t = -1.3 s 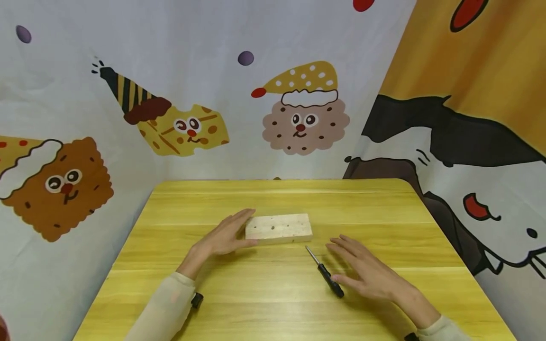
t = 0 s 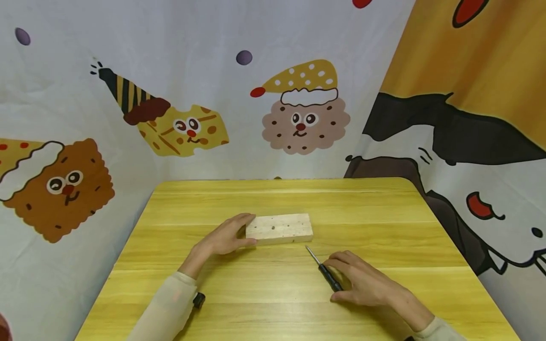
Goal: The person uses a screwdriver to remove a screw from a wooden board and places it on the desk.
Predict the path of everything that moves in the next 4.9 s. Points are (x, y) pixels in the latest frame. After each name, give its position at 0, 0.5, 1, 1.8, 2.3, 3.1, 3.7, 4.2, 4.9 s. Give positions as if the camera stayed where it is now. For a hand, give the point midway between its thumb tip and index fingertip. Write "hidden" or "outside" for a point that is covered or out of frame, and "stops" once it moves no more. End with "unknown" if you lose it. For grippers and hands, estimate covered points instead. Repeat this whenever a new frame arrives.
black-handled screwdriver: (325, 272) (326, 268) (325, 272) (325, 262) (320, 246) (305, 224) (293, 212) (284, 211) (281, 211)
right hand: (327, 281) (333, 279) (336, 278) (335, 264) (328, 245) (309, 221) (296, 208) (286, 207) (282, 206)

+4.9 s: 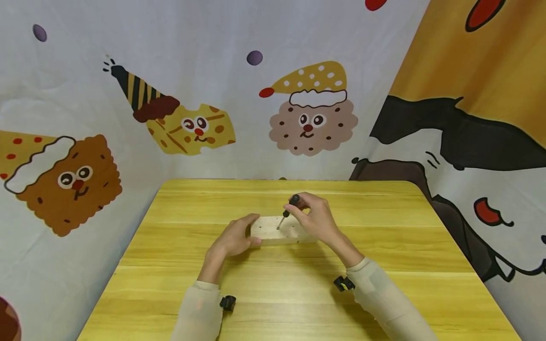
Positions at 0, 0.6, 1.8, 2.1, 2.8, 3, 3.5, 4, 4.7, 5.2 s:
right hand: (288, 206) (288, 209) (283, 203) (282, 202) (281, 199) (278, 199) (281, 196) (280, 197) (287, 198) (285, 198)

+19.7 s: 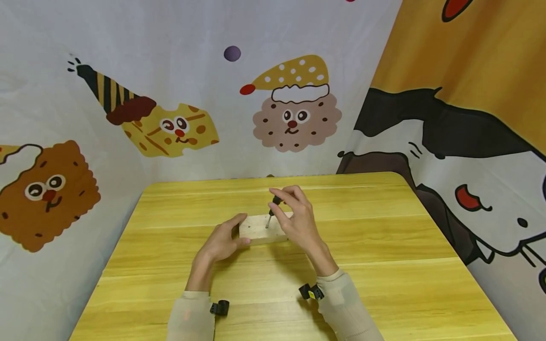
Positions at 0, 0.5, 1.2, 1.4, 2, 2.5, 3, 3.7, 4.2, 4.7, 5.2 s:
black-handled screwdriver: (272, 210) (274, 208) (275, 210) (275, 210) (276, 207) (275, 207) (277, 207) (290, 202) (296, 200) (308, 200) (322, 202)
right hand: (270, 198) (275, 196) (277, 197) (276, 198) (278, 195) (278, 195) (279, 195) (296, 189) (305, 188) (321, 188) (336, 190)

